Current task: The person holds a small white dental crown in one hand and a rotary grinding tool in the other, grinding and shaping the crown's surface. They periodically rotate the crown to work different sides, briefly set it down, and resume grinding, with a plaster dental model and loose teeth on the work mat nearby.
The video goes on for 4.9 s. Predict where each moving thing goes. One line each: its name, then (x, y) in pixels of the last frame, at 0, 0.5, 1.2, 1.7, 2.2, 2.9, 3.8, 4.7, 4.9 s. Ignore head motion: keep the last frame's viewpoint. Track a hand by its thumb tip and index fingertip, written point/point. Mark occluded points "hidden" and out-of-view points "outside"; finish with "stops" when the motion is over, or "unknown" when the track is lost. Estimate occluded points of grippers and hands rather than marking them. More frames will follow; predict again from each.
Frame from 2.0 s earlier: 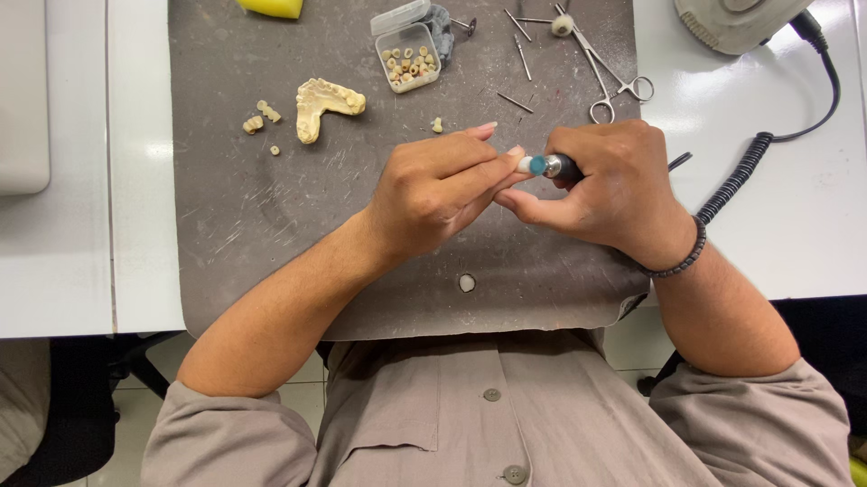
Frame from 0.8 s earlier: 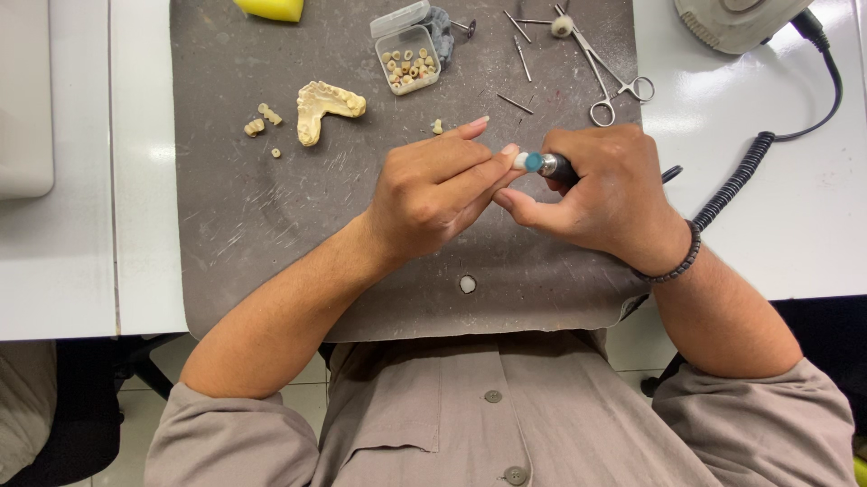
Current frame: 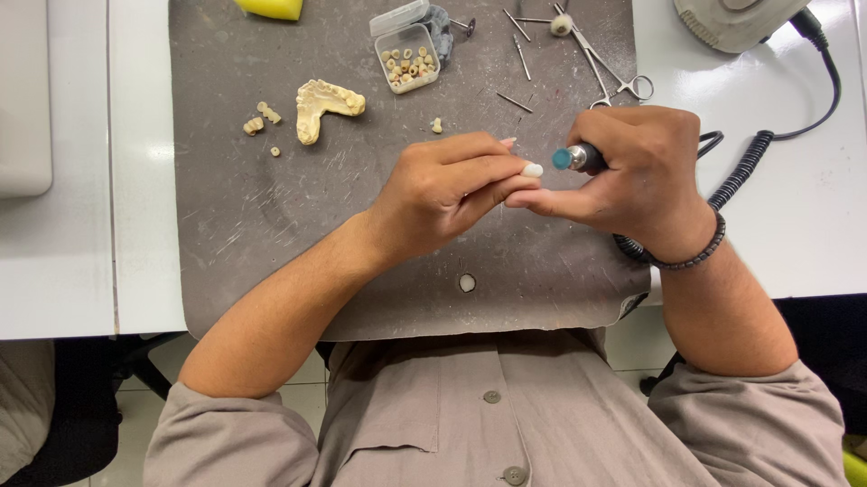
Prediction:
small white dental crown: (534, 170) (537, 180) (543, 208) (543, 211) (544, 212) (545, 231) (539, 224) (538, 197) (540, 200)
rotary grinding handpiece with teal disc: (584, 158) (572, 168) (582, 190) (579, 188) (583, 191) (578, 204) (577, 205) (574, 189) (575, 192)
left hand: (523, 191)/(530, 169) (520, 201)/(531, 178) (533, 224)/(542, 208) (533, 225)/(539, 209) (534, 223)/(543, 211) (532, 241)/(547, 228) (526, 231)/(541, 218) (527, 212)/(536, 187) (524, 210)/(540, 190)
right hand: (515, 197)/(588, 165) (512, 196)/(589, 177) (522, 226)/(604, 187) (527, 232)/(608, 185) (523, 233)/(611, 190) (518, 259)/(607, 200) (516, 235)/(602, 203) (511, 215)/(609, 190) (512, 212)/(611, 192)

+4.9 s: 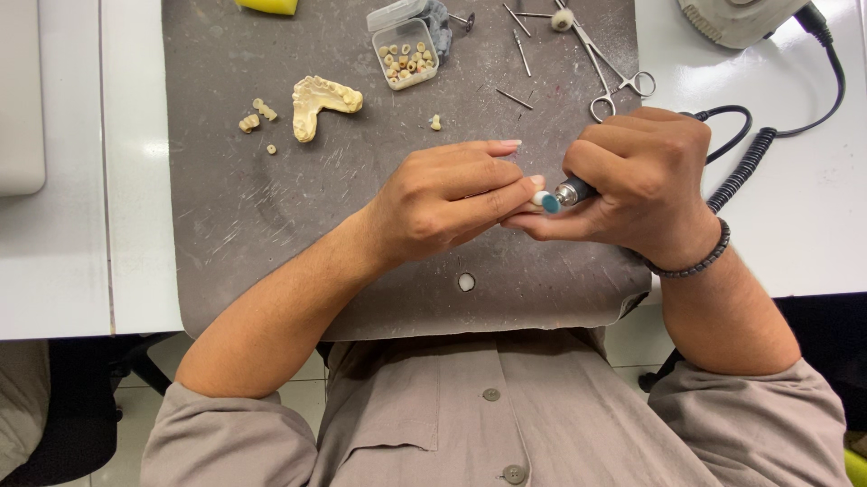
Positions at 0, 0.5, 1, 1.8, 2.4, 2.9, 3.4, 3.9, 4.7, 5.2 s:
small white dental crown: (539, 199) (539, 200) (538, 191) (541, 209) (544, 212) (546, 206) (542, 166) (534, 163) (537, 177) (537, 174)
rotary grinding handpiece with teal disc: (574, 191) (574, 190) (583, 184) (577, 194) (581, 202) (611, 211) (625, 187) (627, 180) (576, 169) (580, 169)
left hand: (522, 209)/(539, 188) (521, 211)/(541, 190) (507, 193)/(536, 171) (520, 212)/(541, 191) (524, 217)/(546, 195) (506, 202)/(539, 186) (532, 180)/(540, 157) (522, 174)/(536, 152) (519, 184)/(539, 165) (522, 181)/(535, 165)
right hand: (511, 211)/(611, 190) (512, 208)/(613, 192) (518, 194)/(615, 183) (520, 204)/(609, 187) (525, 208)/(615, 193) (535, 222)/(603, 194) (546, 161)/(557, 148) (553, 162)/(563, 146) (515, 191)/(597, 177) (512, 189)/(598, 176)

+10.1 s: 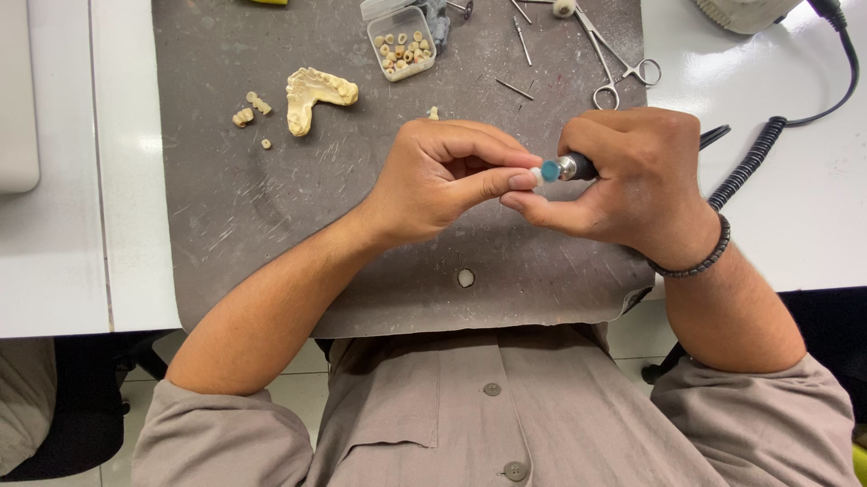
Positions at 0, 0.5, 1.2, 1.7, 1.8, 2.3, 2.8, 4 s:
small white dental crown: (536, 176) (537, 175) (535, 178) (538, 173) (537, 168) (530, 147) (534, 149) (537, 178)
rotary grinding handpiece with teal disc: (576, 166) (576, 166) (573, 173) (571, 179) (592, 172) (615, 177) (615, 167) (575, 174)
left hand: (518, 179)/(531, 168) (517, 178)/(531, 167) (518, 181)/(532, 169) (519, 184)/(533, 169) (515, 180)/(530, 161) (517, 162)/(529, 136) (517, 165)/(531, 137) (522, 185)/(530, 173)
right hand: (513, 185)/(592, 175) (513, 185)/(595, 175) (516, 188)/(591, 178) (516, 193)/(590, 178) (519, 190)/(586, 168) (538, 153)/(552, 141) (536, 156)/(552, 136) (526, 173)/(598, 171)

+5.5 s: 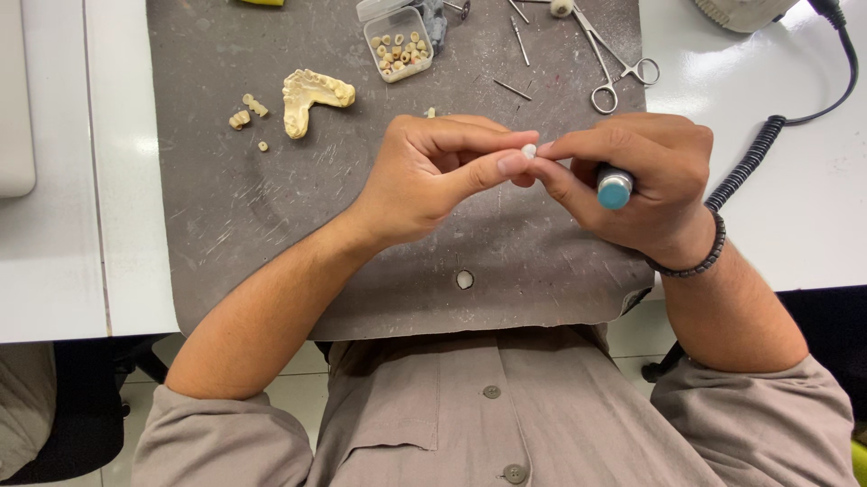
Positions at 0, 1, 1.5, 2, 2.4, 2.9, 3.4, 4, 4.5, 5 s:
small white dental crown: (530, 152) (534, 167) (532, 171) (533, 169) (534, 166) (523, 137) (525, 140) (521, 141) (531, 153) (528, 154)
rotary grinding handpiece with teal disc: (615, 183) (577, 163) (569, 170) (576, 167) (584, 157) (613, 177) (602, 177) (597, 171) (571, 149) (565, 158)
left hand: (511, 165)/(533, 145) (518, 181)/(538, 158) (516, 182)/(535, 161) (514, 177)/(536, 158) (516, 176)/(537, 155) (504, 150)/(524, 130) (513, 151)/(537, 139) (519, 154)/(522, 127) (519, 173)/(532, 138) (514, 179)/(528, 141)
right hand: (532, 159)/(549, 151) (520, 179)/(605, 169) (518, 187)/(598, 170) (522, 180)/(609, 169) (520, 185)/(619, 168) (539, 152)/(560, 138) (533, 149)/(547, 131) (533, 142)/(537, 129) (504, 195)/(584, 173) (502, 194)/(579, 178)

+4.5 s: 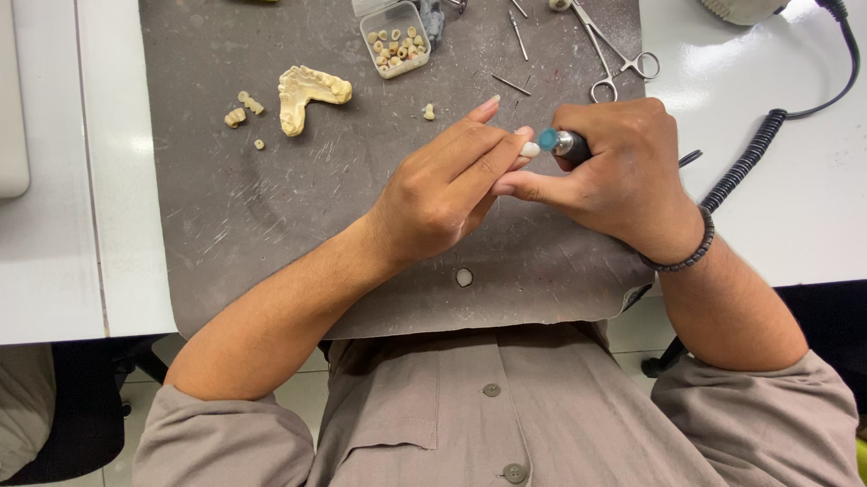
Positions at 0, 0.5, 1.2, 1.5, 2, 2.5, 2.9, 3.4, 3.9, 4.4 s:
rotary grinding handpiece with teal disc: (570, 145) (564, 154) (564, 155) (580, 149) (571, 156) (572, 158) (570, 161) (565, 166) (606, 157) (592, 159)
left hand: (518, 169)/(530, 134) (513, 175)/(527, 137) (513, 175)/(527, 140) (517, 185)/(535, 146) (516, 184)/(533, 144) (514, 185)/(536, 145) (514, 185)/(531, 147) (507, 177)/(526, 145) (516, 152)/(518, 117) (518, 169)/(524, 140)
right hand: (503, 192)/(584, 169) (501, 191)/(578, 174) (500, 189)/(579, 172) (506, 194)/(592, 168) (499, 196)/(579, 175) (499, 199)/(581, 175) (498, 194)/(579, 174) (504, 188)/(580, 173) (538, 138)/(543, 125) (513, 189)/(567, 158)

